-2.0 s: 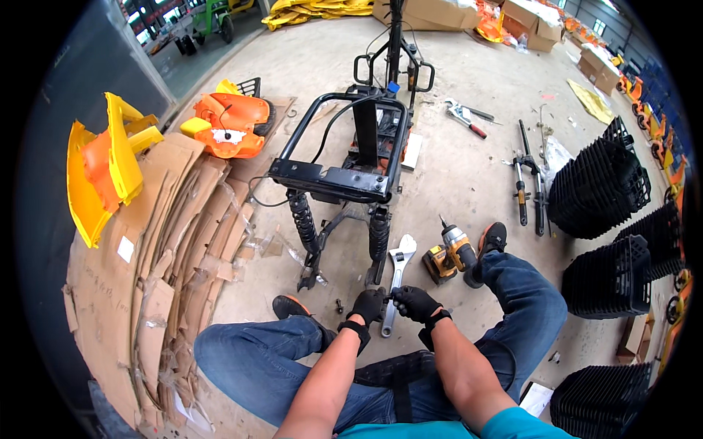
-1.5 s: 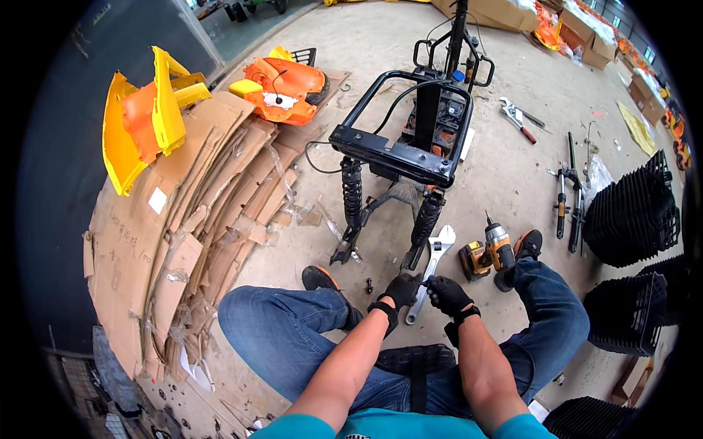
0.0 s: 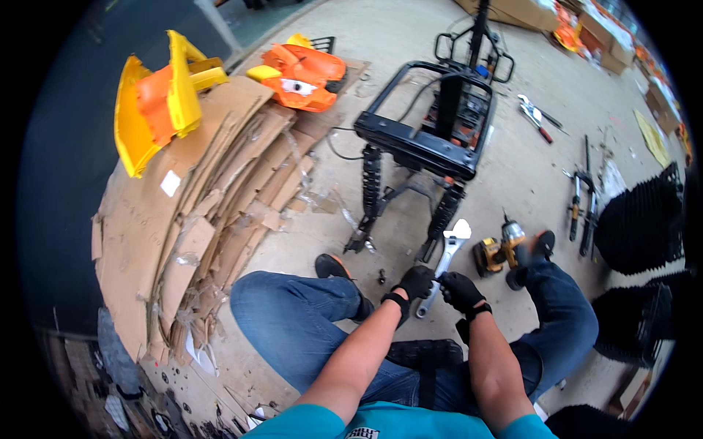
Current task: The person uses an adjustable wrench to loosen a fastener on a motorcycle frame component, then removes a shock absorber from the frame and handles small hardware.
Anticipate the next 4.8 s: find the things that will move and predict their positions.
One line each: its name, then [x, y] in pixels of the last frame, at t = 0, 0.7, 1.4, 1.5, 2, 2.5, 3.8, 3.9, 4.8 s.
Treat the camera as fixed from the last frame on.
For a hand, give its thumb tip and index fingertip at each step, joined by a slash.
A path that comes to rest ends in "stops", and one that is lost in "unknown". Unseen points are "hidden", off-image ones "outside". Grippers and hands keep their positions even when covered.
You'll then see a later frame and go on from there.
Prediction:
black coil-spring shock absorber: [445, 211] [445, 211] [445, 211] [445, 211] [445, 211] [439, 209] [435, 223] stops
small dark bolt: [436, 280] [436, 278] [435, 277] [435, 277] [442, 271] [437, 258] [425, 259] stops
left hand: [436, 274]/[436, 277] [433, 273]/[434, 269] [429, 271]/[430, 278] [428, 271]/[429, 276] [423, 249]/[414, 235] [434, 238]/[432, 228] [411, 257]/[415, 250] stops
right hand: [444, 275]/[442, 281] [440, 274]/[439, 281] [440, 273]/[439, 279] [440, 274]/[439, 280] [446, 270]/[445, 274] [441, 260]/[440, 261] [426, 257]/[434, 253] [426, 255]/[434, 252] [430, 258]/[429, 257]

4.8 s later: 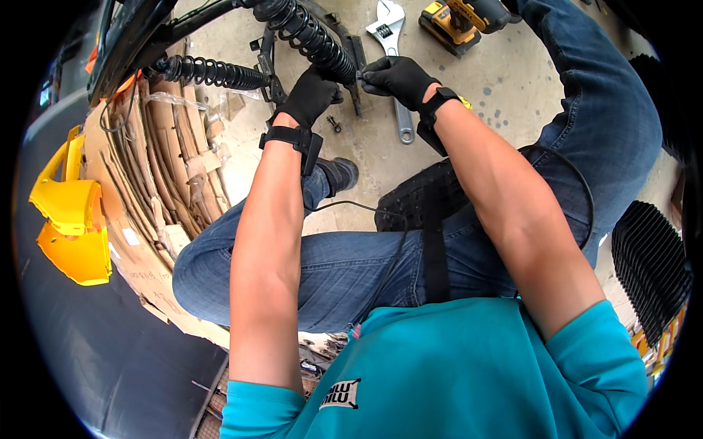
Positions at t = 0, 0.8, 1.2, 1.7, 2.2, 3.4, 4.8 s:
black coil-spring shock absorber: [311, 37] [329, 27] [348, 17] [353, 30] [349, 27] [359, 14] [333, 20]
black coil-spring shock absorber: [212, 72] [212, 72] [212, 72] [212, 72] [212, 72] [212, 72] [191, 124]
left hand: [340, 90]/[343, 78] [342, 85]/[338, 59] [370, 90]/[384, 101] [374, 81]/[385, 91] [382, 81]/[392, 87] [385, 86]/[393, 93] [252, 143]/[250, 150]
right hand: [366, 72]/[366, 72] [354, 90]/[349, 74] [367, 88]/[361, 80] [370, 89]/[367, 83] [369, 90]/[367, 85] [372, 70]/[373, 69] [357, 76]/[354, 61]

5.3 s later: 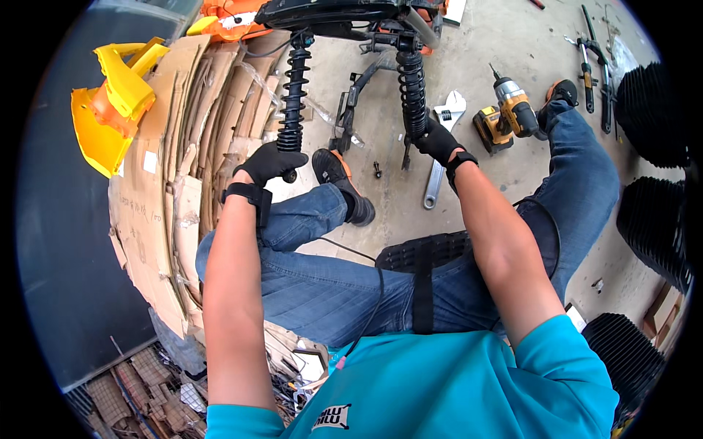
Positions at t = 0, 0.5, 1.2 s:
black coil-spring shock absorber: [412, 91] [418, 95] [434, 115]
black coil-spring shock absorber: [293, 101] [304, 104] [318, 106]
left hand: [306, 157]/[298, 157] [299, 135]/[311, 146] [323, 137]/[333, 135]
right hand: [414, 140]/[412, 127] [414, 138]/[412, 129] [417, 171]/[413, 154]

